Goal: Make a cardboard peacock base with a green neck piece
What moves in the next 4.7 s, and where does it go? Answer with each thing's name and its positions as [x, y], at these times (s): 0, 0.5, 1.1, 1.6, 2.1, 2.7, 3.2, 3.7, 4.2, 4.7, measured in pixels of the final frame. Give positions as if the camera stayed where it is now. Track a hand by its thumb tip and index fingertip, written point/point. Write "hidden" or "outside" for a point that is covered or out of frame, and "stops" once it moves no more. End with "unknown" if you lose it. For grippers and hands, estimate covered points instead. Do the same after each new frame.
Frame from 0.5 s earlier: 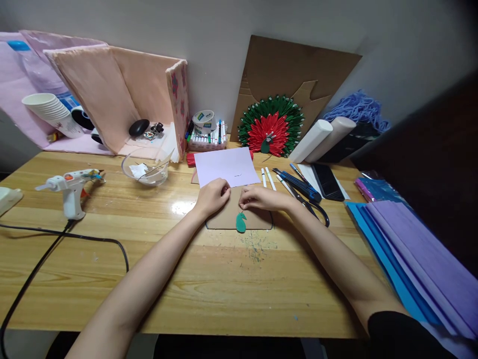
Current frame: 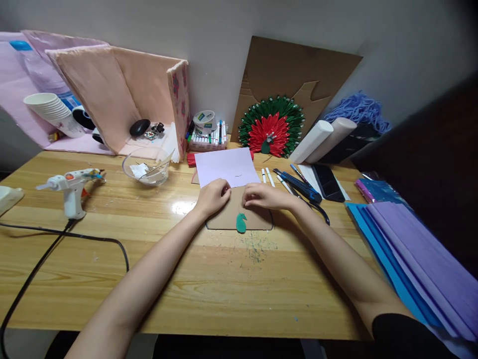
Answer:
tiny thin dark green strip: [238, 176] [238, 176] [239, 175] [235, 190] [236, 191] [244, 205] stops
right hand: [246, 205]/[245, 207] [247, 187]/[246, 187] [242, 175]/[241, 176] [237, 188]/[236, 189] [239, 187]/[239, 188] [247, 204]/[246, 206] [246, 203]/[245, 206] [246, 202]/[245, 204] [248, 210]/[246, 211] [247, 209]/[247, 211]

